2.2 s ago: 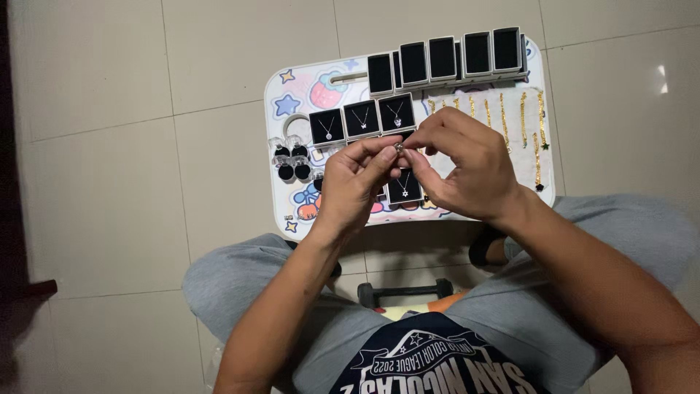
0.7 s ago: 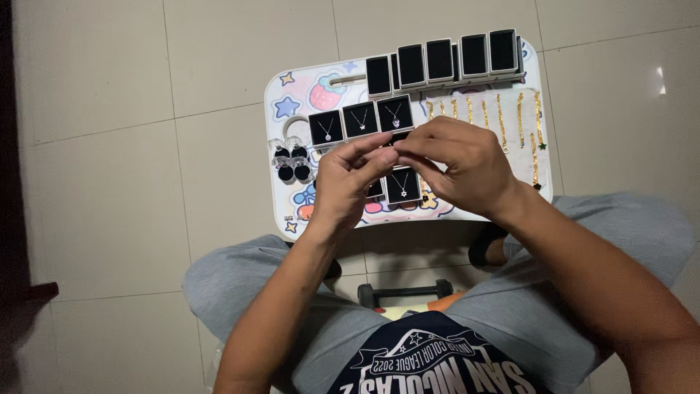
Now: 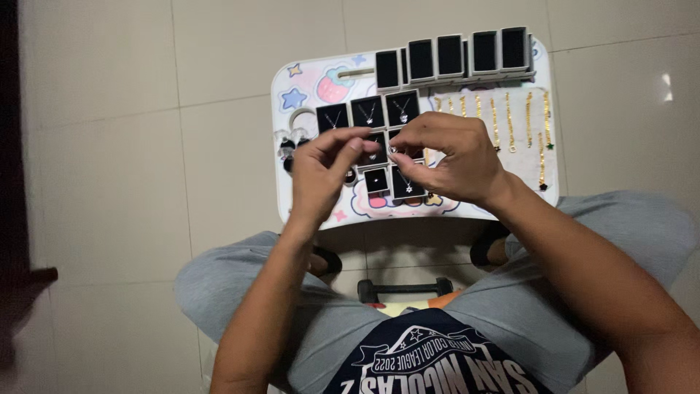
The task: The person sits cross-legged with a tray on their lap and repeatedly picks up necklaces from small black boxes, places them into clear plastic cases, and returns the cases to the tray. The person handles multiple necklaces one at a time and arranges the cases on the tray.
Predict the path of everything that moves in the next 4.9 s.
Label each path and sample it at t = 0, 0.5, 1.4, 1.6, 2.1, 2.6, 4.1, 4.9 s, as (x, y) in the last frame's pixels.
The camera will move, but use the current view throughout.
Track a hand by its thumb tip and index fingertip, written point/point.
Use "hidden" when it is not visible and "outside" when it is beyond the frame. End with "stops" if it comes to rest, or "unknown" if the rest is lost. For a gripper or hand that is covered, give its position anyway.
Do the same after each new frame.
silver heart stud earring: (393, 150) (357, 176) (356, 181) (366, 174) (397, 163) (405, 161) stops
clear plastic case with black insert and heart stud: (321, 173) (321, 173) (321, 165) (331, 161) (371, 147) (396, 143) stops
left hand: (359, 144)/(366, 132) (341, 187)/(321, 170) (348, 176)/(330, 167) (361, 176)/(343, 173) (399, 176)/(377, 156) (402, 176)/(392, 148) (401, 175)/(388, 151) (386, 159)/(385, 155)
right hand: (393, 155)/(391, 144) (359, 181)/(358, 171) (357, 186)/(358, 178) (368, 178)/(366, 172) (402, 169)/(400, 156) (408, 169)/(408, 155) (411, 157)/(408, 140) (405, 161)/(401, 148)

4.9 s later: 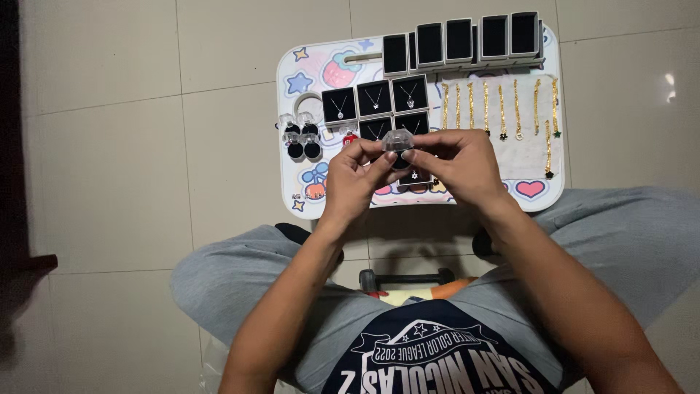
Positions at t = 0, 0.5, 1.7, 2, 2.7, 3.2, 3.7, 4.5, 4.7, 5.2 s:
silver heart stud earring: (407, 153) (406, 152) (403, 151) (398, 152) (403, 151) (398, 149) (348, 155) (327, 149) stops
clear plastic case with black insert and heart stud: (399, 149) (402, 146) (400, 146) (402, 145) (399, 145) (393, 143) (344, 151) (322, 148) (321, 146) (327, 147)
left hand: (390, 154)/(389, 149) (388, 156)/(391, 143) (384, 159)/(386, 139) (385, 159)/(390, 141) (383, 159)/(387, 139) (379, 158)/(382, 138) (335, 163)/(338, 149) (331, 160)/(318, 144) stops
right hand: (410, 157)/(406, 143) (417, 151)/(412, 140) (406, 162)/(407, 146) (399, 161)/(402, 147) (412, 160)/(413, 144) (410, 156)/(411, 140) (377, 134)/(354, 113) (318, 144)/(309, 134) (320, 140)/(311, 130) (327, 120)/(323, 107)

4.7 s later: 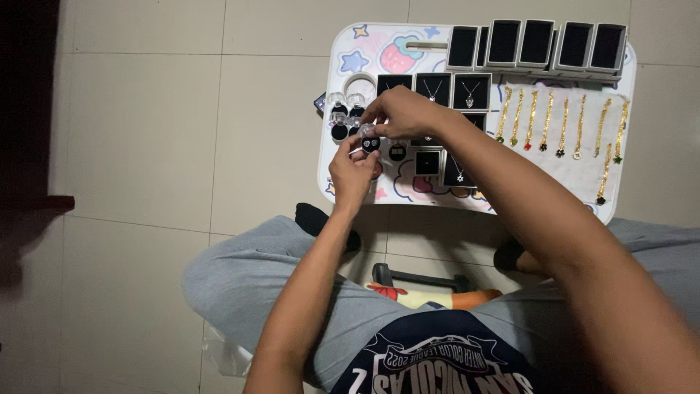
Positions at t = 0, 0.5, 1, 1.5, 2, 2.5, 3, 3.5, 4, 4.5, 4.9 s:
clear plastic case with plain black insert: (354, 129) (354, 129) (354, 129) (354, 129) (354, 129) (354, 129) (354, 129) (353, 137) (363, 157) stops
left hand: (376, 154)/(364, 139) (381, 154)/(365, 139) (383, 154)/(370, 139) (381, 151)/(369, 137) (381, 149)/(371, 134) (380, 151)/(374, 143) (340, 159)/(326, 146) (345, 166)/(336, 147) (360, 171)/(347, 154) (349, 179)/(342, 166) (346, 204)/(343, 179)
right hand: (373, 132)/(365, 121) (388, 114)/(385, 100) (412, 130)/(409, 117) (383, 130)/(382, 123) (382, 133)/(381, 123) (383, 129)/(382, 122) (374, 147)/(373, 133) (356, 163)/(353, 139) (370, 177)/(364, 164) (374, 186)/(372, 178) (369, 181)/(369, 174)

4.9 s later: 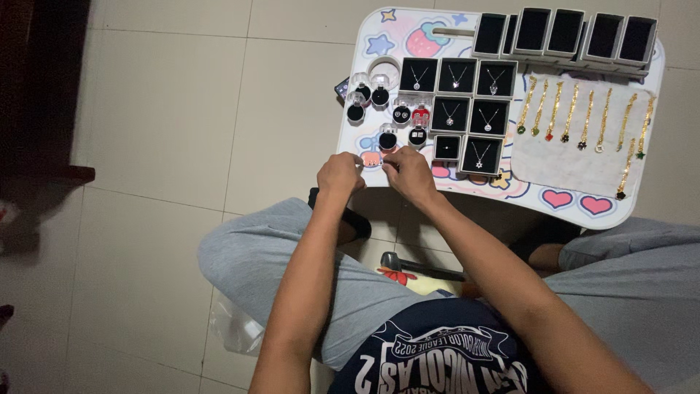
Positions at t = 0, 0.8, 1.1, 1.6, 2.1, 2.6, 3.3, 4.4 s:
small silver stud earring: (383, 162) (383, 162) (383, 162) (383, 162) (385, 160) (385, 160) (407, 150) (521, 145)
left hand: (360, 188)/(359, 163) (356, 170)/(356, 148) (361, 169)/(359, 148) (362, 171)/(348, 153) (361, 170)/(346, 155) (361, 167)/(347, 156) (387, 152)/(376, 139) (499, 157)/(506, 137)
right hand: (384, 166)/(385, 159) (386, 164)/(386, 160) (386, 165)/(386, 160) (387, 164)/(387, 158) (388, 164)/(388, 159) (388, 163)/(389, 159) (410, 153)/(409, 151) (518, 149)/(501, 148)

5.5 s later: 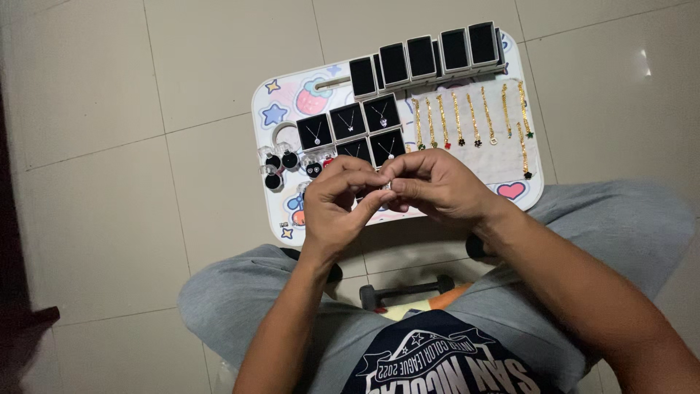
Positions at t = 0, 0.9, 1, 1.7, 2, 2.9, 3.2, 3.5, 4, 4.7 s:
small silver stud earring: (387, 185) (381, 189) (381, 189) (390, 182) (389, 180) (384, 174) (381, 170) (382, 171) (385, 172) (380, 169)
left hand: (388, 196)/(384, 181) (380, 196)/(378, 184) (384, 196)/(380, 183) (383, 186)/(386, 187) (391, 186)/(387, 188) (375, 179)/(384, 167) (368, 177)/(378, 163) (375, 181)/(379, 165) (380, 182)/(385, 168) (371, 175)/(376, 160)
right hand: (396, 185)/(382, 186) (390, 188)/(384, 192) (392, 187)/(387, 194) (396, 185)/(390, 190) (396, 186)/(387, 192) (390, 182)/(391, 171) stops

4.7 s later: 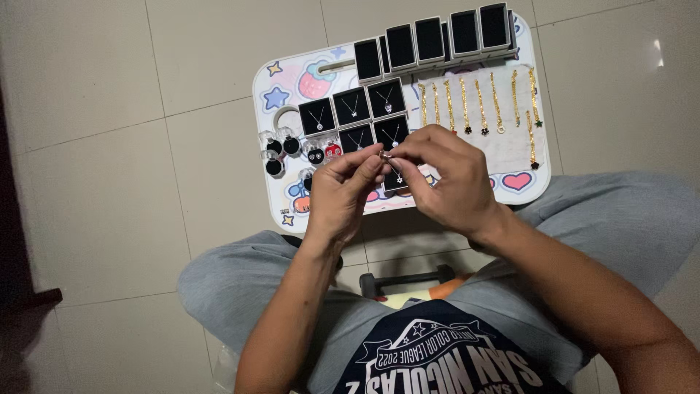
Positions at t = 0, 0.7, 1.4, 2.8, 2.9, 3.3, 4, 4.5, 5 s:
clear plastic case with plain black insert: (307, 181) (307, 181) (307, 181) (307, 181) (307, 181) (307, 181) (314, 175) (307, 191) (344, 179)
small silver stud earring: (385, 155) (381, 157) (370, 161) (358, 169) (353, 169) (348, 168) (349, 171) (393, 159) (388, 156)
left hand: (375, 162)/(380, 146) (374, 160)/(369, 144) (367, 161)/(366, 149) (349, 171)/(363, 165) (336, 170)/(349, 162) (321, 186)/(300, 169) (346, 178)/(318, 159) (385, 176)/(348, 133) (391, 175)/(353, 130)
right hand: (398, 163)/(396, 154) (392, 166)/(383, 142) (385, 168)/(372, 156) (367, 171)/(359, 161) (362, 172)/(356, 163) (353, 172)/(352, 165) (356, 176)/(357, 169) (403, 167)/(396, 159) (393, 163)/(392, 147)

